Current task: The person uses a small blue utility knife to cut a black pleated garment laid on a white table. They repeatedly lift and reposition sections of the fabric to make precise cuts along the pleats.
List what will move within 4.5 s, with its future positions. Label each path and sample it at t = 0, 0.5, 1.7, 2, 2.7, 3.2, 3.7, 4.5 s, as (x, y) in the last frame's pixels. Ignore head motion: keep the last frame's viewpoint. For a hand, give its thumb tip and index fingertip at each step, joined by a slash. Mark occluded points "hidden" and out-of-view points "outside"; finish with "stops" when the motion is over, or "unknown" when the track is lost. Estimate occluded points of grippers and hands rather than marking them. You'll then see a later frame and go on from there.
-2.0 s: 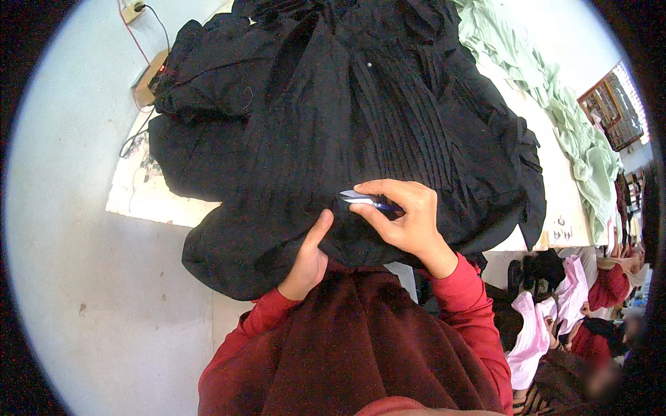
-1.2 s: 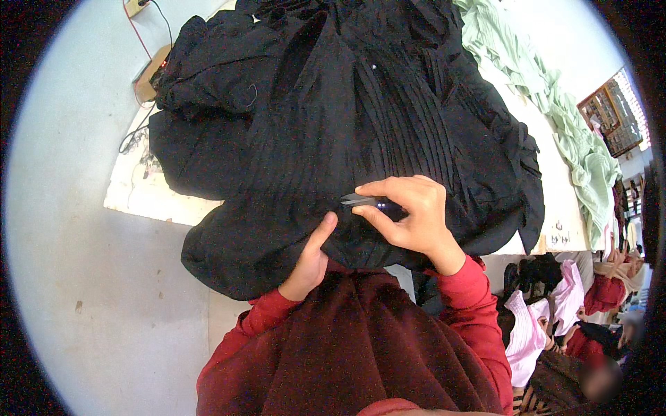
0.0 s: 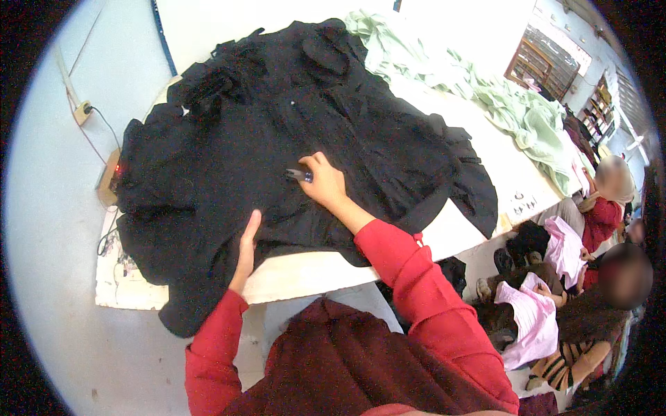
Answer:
small blue thread snips: (301, 176) (316, 159) (316, 181) (294, 266) (309, 224) (302, 220) (314, 216) (319, 225)
black pleated garment: (307, 177) (313, 160) (299, 185) (304, 202) (301, 194) (301, 192) (301, 195) (301, 197)
left hand: (248, 215)/(254, 209) (262, 191)/(251, 190) (255, 222)/(268, 211) (262, 237)/(282, 237) (276, 238)/(289, 231) (284, 243)/(291, 233) (278, 249)/(288, 238) (283, 258)/(292, 243)
right hand: (302, 178)/(302, 162) (312, 159)/(314, 148) (289, 188)/(292, 178) (290, 269)/(281, 254) (292, 225)/(286, 209) (284, 223)/(276, 209) (293, 224)/(289, 213) (307, 238)/(304, 214)

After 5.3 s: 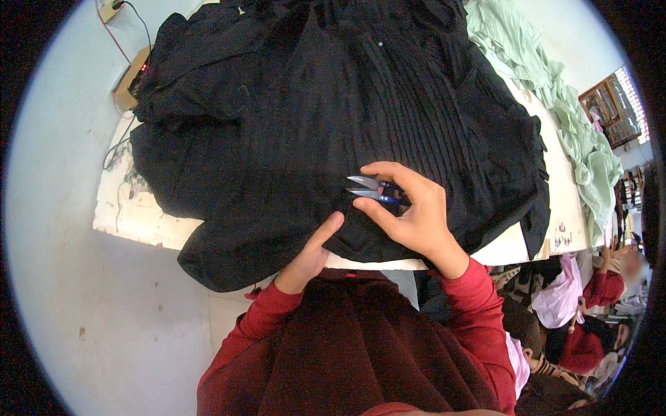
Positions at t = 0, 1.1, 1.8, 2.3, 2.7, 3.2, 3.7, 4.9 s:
small blue thread snips: (378, 192) (365, 194) (361, 215) (354, 211) (371, 200) (363, 197) (367, 201) (354, 222)
left hand: (339, 214)/(348, 193) (337, 218)/(332, 198) (299, 199)/(311, 184) (310, 209)/(328, 193) (317, 209)/(335, 191) (319, 212)/(335, 194) (324, 217)/(345, 197) (290, 206)/(326, 196)
right hand: (361, 204)/(367, 171) (352, 197)/(355, 181) (336, 215)/(338, 192) (331, 205)/(325, 179) (352, 205)/(357, 178) (348, 199)/(353, 181) (345, 207)/(350, 183) (336, 232)/(338, 205)

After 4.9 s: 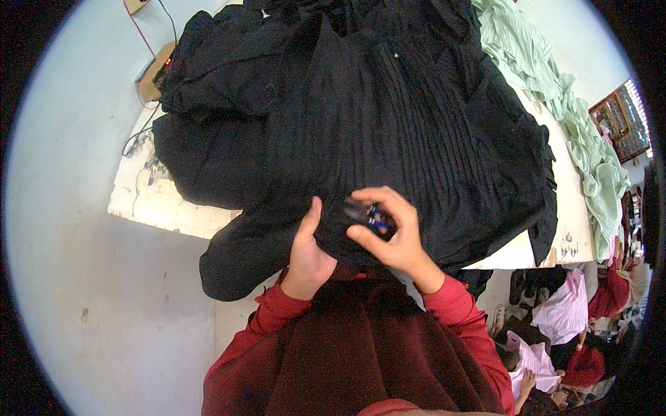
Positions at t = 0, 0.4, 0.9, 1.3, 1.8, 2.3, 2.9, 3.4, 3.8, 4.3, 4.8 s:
small blue thread snips: (370, 216) (372, 199) (368, 197) (368, 198) (381, 200) (384, 183) (374, 208) (376, 207) (375, 207) (366, 254) (383, 231)
left hand: (310, 199)/(344, 191) (319, 203)/(353, 193) (322, 205)/(353, 191) (323, 206)/(353, 194) (333, 219)/(359, 203) (332, 229)/(322, 205) (338, 233)/(326, 209) (341, 233)/(328, 210) (347, 235)/(326, 209) (336, 268)/(341, 238) (328, 236)/(327, 206)
right hand: (353, 226)/(356, 200) (355, 202)/(363, 185) (353, 201)/(357, 187) (353, 202)/(356, 188) (358, 212)/(363, 185) (351, 184)/(346, 170) (356, 214)/(360, 196) (359, 213)/(362, 196) (361, 212)/(368, 196) (334, 247)/(332, 234) (361, 225)/(346, 200)

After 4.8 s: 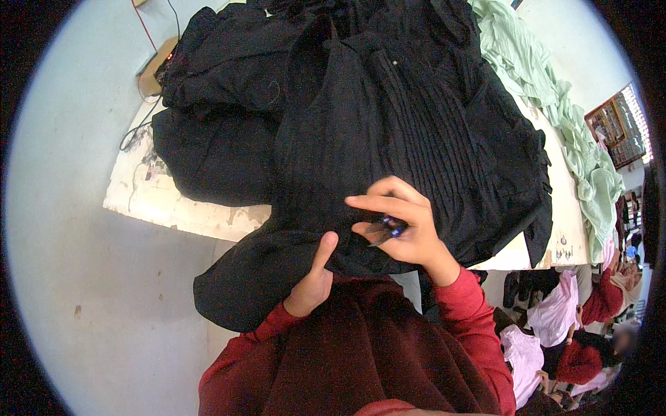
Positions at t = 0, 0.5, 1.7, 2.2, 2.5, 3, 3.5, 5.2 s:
small blue thread snips: (385, 230) (388, 199) (373, 219) (382, 218) (368, 232) (385, 216) (375, 216) (412, 156)
black pleated garment: (392, 166) (392, 165) (393, 170) (394, 171) (396, 171) (396, 171) (396, 170) (396, 132)
left hand: (329, 235)/(327, 205) (327, 233)/(326, 204) (331, 236)/(314, 221) (342, 242)/(320, 219) (343, 245)/(332, 222) (344, 240)/(349, 208) (341, 239)/(350, 211) (316, 189)/(330, 172)
right hand: (363, 224)/(350, 198) (369, 209)/(372, 181) (364, 226)/(371, 211) (369, 224)/(376, 208) (351, 232)/(344, 208) (368, 222)/(371, 204) (360, 227)/(365, 206) (393, 153)/(396, 140)

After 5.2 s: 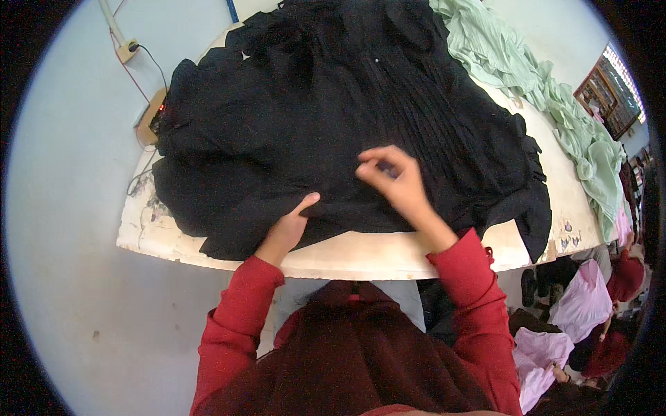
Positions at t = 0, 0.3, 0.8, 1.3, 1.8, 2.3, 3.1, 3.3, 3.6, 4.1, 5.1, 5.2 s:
small blue thread snips: (386, 168) (369, 207) (388, 153) (363, 176) (355, 183) (357, 181) (356, 183) (357, 179) (349, 182) (346, 182) (353, 209) (356, 206)
left hand: (305, 212)/(314, 195) (304, 216)/(323, 196) (311, 216)/(322, 199) (312, 221)/(328, 200) (311, 223)/(330, 198) (317, 221)/(326, 200) unknown
right hand: (366, 168)/(369, 156) (344, 217)/(344, 201) (358, 151)/(359, 139) (343, 187)/(346, 166) (340, 189)/(344, 173) (338, 186)/(344, 172) (344, 188)/(349, 174) (341, 185)/(347, 171) (335, 187)/(343, 175) (333, 187)/(341, 174) (324, 211)/(335, 193) (332, 208)/(340, 185)

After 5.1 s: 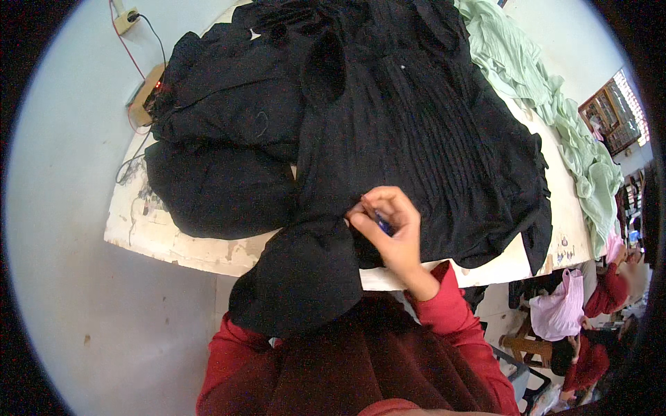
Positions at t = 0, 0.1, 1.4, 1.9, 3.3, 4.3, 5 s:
small blue thread snips: (379, 219) (382, 217) (382, 199) (381, 198) (374, 208) (378, 210) (379, 213)
right hand: (347, 219)/(361, 201) (356, 217)/(366, 192) (368, 205)/(375, 188) (366, 203)/(372, 187) (353, 221)/(358, 187) (357, 215)/(362, 200) (357, 215)/(361, 205)

